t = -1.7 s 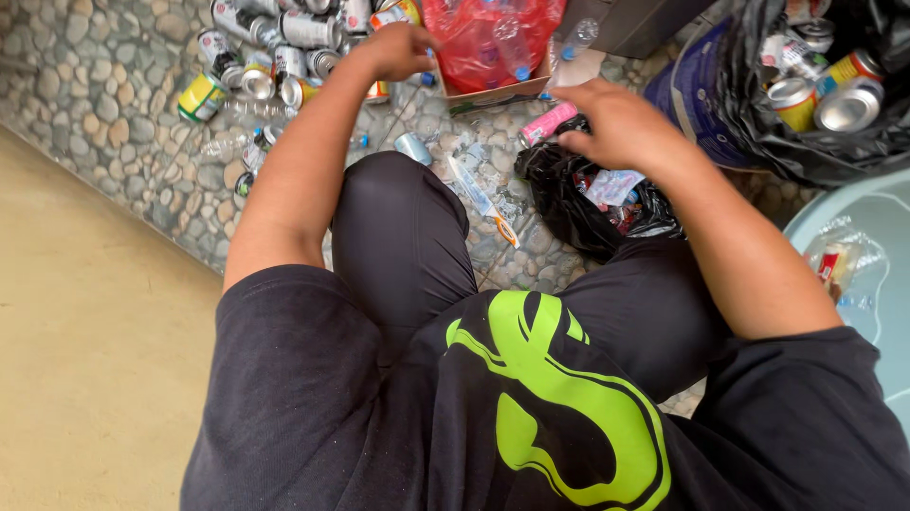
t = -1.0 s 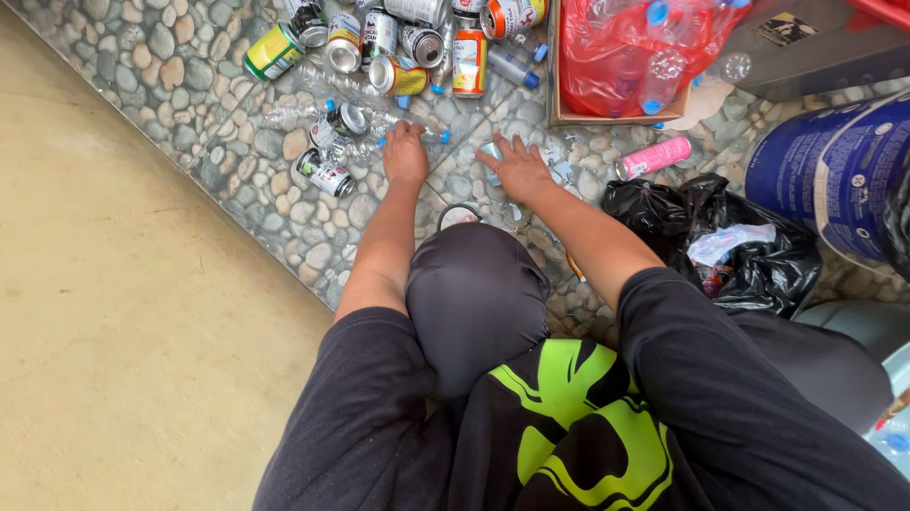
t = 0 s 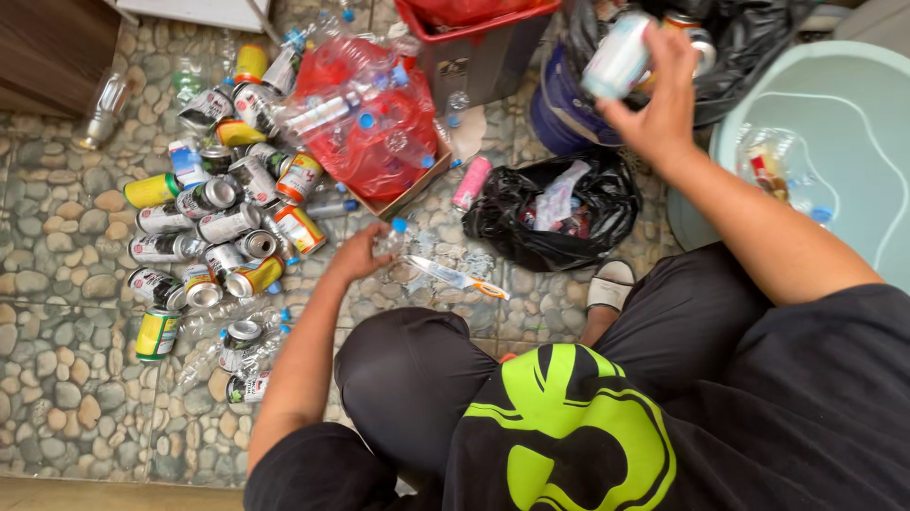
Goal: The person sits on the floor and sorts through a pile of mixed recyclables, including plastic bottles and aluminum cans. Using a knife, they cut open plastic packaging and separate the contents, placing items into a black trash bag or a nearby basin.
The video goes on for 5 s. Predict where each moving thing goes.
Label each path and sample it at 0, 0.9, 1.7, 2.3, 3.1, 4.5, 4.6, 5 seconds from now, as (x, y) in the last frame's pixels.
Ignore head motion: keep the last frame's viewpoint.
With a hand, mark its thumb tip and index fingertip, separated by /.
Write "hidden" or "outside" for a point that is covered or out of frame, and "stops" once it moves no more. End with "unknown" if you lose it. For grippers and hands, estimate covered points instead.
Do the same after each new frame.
light blue can: (620, 57) hidden hidden (641, 12) stops
pink Olatte can: (472, 183) (472, 183) (472, 183) (464, 210) (638, 71) (645, 77) stops
clear bottle with blue cap: (388, 241) (836, 129) (827, 249) stops
left hand: (395, 260)/(387, 230) (701, 147)/(717, 90) (495, 210)/(487, 230) (451, 219)/(437, 215) (462, 174)/(469, 174) (444, 155)/(438, 139) (449, 145)/(440, 129) (437, 151)/(428, 139)
right hand: (603, 109)/(648, 32) (875, 140)/(907, 113) (506, 178)/(493, 158) (475, 203)/(459, 187) (684, 39)/(667, 51) (450, 177)/(461, 160) (451, 169)/(459, 163) (450, 164)/(455, 151)

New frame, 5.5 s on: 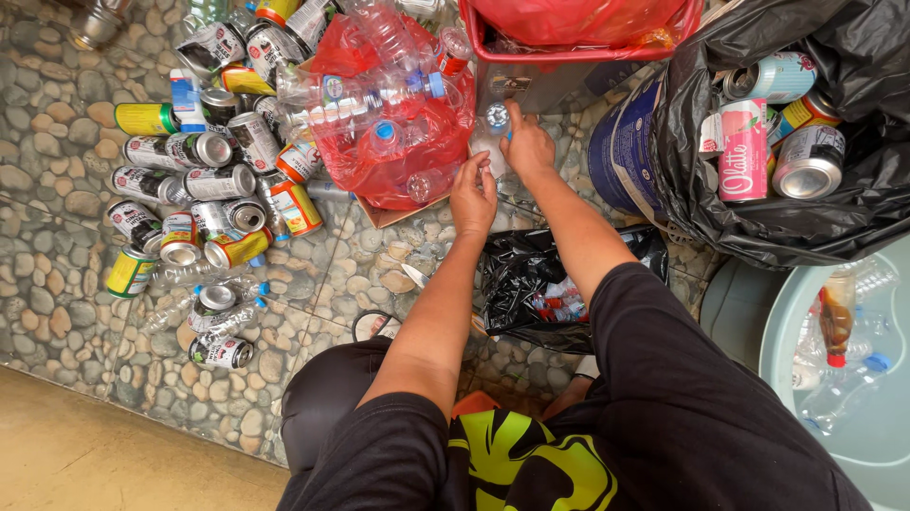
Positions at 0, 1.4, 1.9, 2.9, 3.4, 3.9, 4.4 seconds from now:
small clear bottle with blue cap: (483, 159) outside hidden hidden hidden hidden hidden
small clear bottle with blue cap: (498, 118) outside hidden hidden hidden hidden hidden
ribbed clear bottle with blue cap: (431, 183) (431, 183) (427, 198) (657, 251) (859, 361) hidden hidden
tall clear bottle with blue cap: (370, 99) (370, 99) (370, 99) (370, 99) (370, 99) (370, 99) (344, 122)
left hand: (485, 170)/(485, 153) (741, 272)/(762, 255) (422, 187)/(422, 165) (632, 266)/(646, 215) (373, 112)/(373, 112) (328, 141)/(318, 78) (354, 153)/(311, 112)
right hand: (505, 142)/(510, 106) outside (655, 307)/(658, 252) (654, 296)/(688, 244) (896, 298)/outside (523, 279)/(513, 230) (495, 213)/(495, 171)

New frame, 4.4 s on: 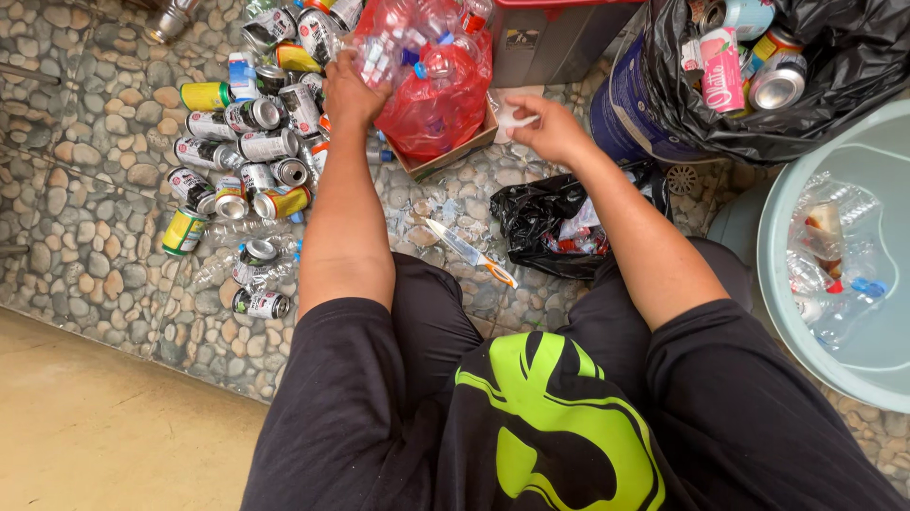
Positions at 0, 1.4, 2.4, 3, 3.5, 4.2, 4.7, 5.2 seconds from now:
tall clear bottle with blue cap: (381, 57) outside hidden hidden outside stops
pair of clear bottles with blue caps: (438, 60) (438, 60) outside (406, 3) (416, 16) (858, 148) outside hidden
left hand: (387, 91)/(353, 54) (541, 11)/outside (422, 12)/outside (431, 9)/outside (440, 52)/(421, 8) (823, 177)/(825, 126) (690, 67)/(671, 60) (440, 176)/(431, 161)
right hand: (508, 132)/(508, 96) (908, 161)/outside (521, 123)/(515, 83) (516, 117)/(510, 81) (470, 84)/(498, 17) (870, 193)/(902, 179) outside (538, 105)/(534, 93)

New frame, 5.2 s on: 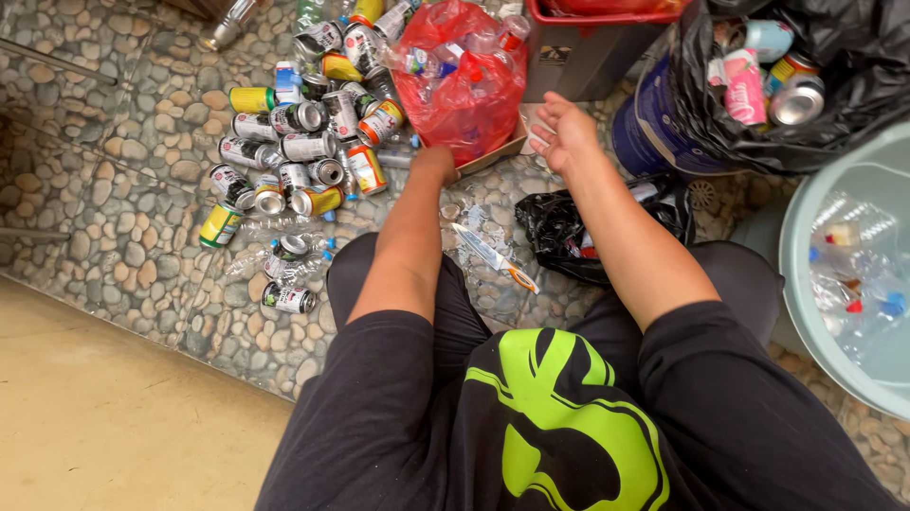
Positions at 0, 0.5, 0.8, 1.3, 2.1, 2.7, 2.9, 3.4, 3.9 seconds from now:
cardboard box lined with red bag: (462, 88) (461, 100) (476, 126) (501, 156) (498, 140) stops
water bottle with dark blue cap: (424, 62) (424, 62) (424, 62) (456, 138) outside (494, 13) (558, 49) (703, 123) (700, 133)
knife with orange and white handle: (495, 257) (495, 257) (495, 257) (495, 257) (497, 262) (560, 224) (699, 116) (704, 118) (693, 116)
blue and green bottle label: (418, 61) (418, 61) (418, 61) (459, 139) outside (503, 16) (564, 51) (711, 127) (699, 133)
left hand: (452, 174)/(445, 161) (458, 201)/(454, 192) (479, 184)/(469, 186) (456, 128)/(435, 107) (464, 73)/(447, 45) (475, 65)/(459, 26) (515, 71)/(508, 41) (652, 107)/(637, 91) (628, 96)/(611, 111)
right hand: (549, 106)/(546, 95) (504, 180)/(496, 158) (513, 208)/(504, 197) (535, 230)/(536, 230) (491, 244)/(492, 239) (587, 227)/(582, 217) (688, 159)/(681, 147) (708, 134)/(699, 143) (712, 145)/(738, 118)

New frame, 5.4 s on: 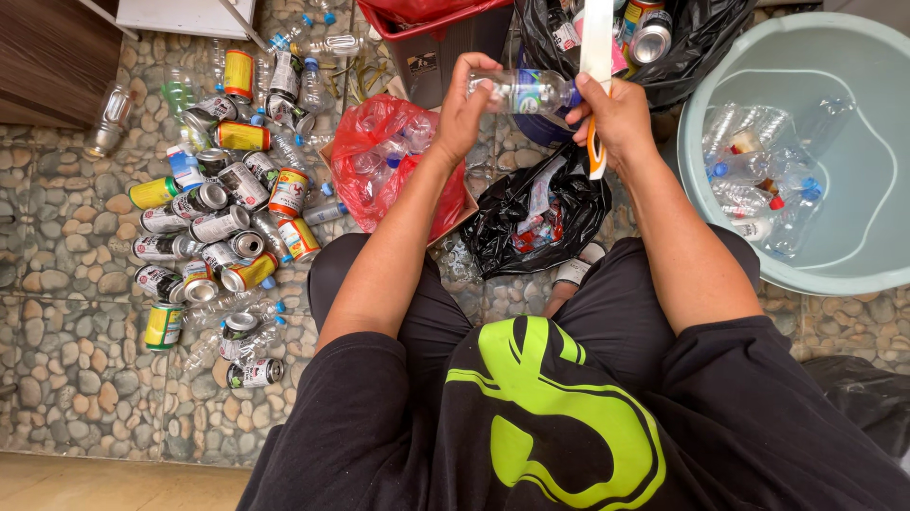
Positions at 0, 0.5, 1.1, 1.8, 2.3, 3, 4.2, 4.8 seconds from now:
water bottle with dark blue cap: (523, 92) (486, 56) (456, 59) (499, 177) (501, 212) (499, 191) (498, 158) (545, 162)
knife with orange and white handle: (596, 71) (595, 63) (504, 137) (526, 200) (502, 170) (540, 164) (556, 135) (603, 111)
blue and green bottle label: (529, 92) (488, 50) (458, 53) (507, 161) (514, 204) (557, 205) (542, 232) (542, 232)
left hand: (489, 80)/(491, 65) (470, 73)/(481, 71) (446, 67)/(465, 71) (508, 172)/(495, 172) (513, 217)/(506, 206) (497, 188)/(481, 177) (507, 158)/(493, 157) (541, 190)/(535, 141)
right hand: (582, 79)/(578, 98) (589, 74)/(588, 51) (526, 191)/(511, 149) (534, 235)/(529, 201) (516, 224)/(520, 153) (572, 201)/(551, 152) (569, 186)/(573, 129) (580, 163)/(612, 97)

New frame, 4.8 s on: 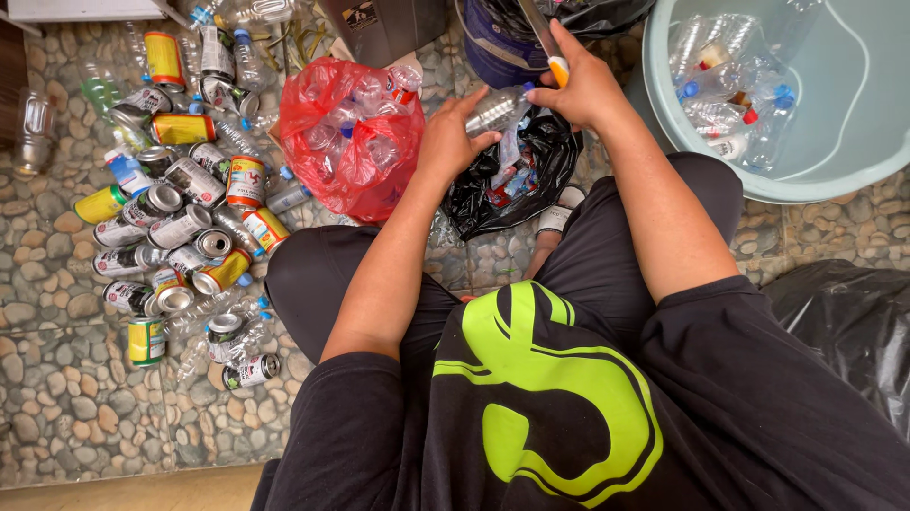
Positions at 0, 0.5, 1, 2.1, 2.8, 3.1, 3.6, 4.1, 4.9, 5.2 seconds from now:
water bottle with dark blue cap: (496, 109) (625, 52) hidden hidden hidden hidden hidden hidden hidden hidden
knife with orange and white handle: (547, 40) (700, 15) outside (440, 57) (455, 132) (474, 145) (478, 147) (479, 146) (474, 127) (489, 98)
bottle with red cap and label: (404, 88) (404, 88) (404, 88) (360, 51) (415, 88) (420, 88) (423, 91) (429, 89) (442, 93) (479, 132)
left hand: (498, 141)/(481, 87) (590, 90)/(552, 6) (311, 64)/(305, 66) (324, 14)/(359, 14) (394, 66)/(392, 64) (391, 67)/(403, 72) (391, 64)/(412, 69) (395, 58)/(428, 65) (417, 68)/(424, 74) (469, 95)/(465, 99)
right hand: (533, 104)/(555, 23) (658, 57)/outside (559, 16)/outside (453, 97)/(444, 43) (487, 190)/(474, 143) (502, 200)/(493, 152) (504, 205)/(495, 158) (507, 204)/(495, 160) (498, 192)/(491, 146) (505, 162)/(505, 117)

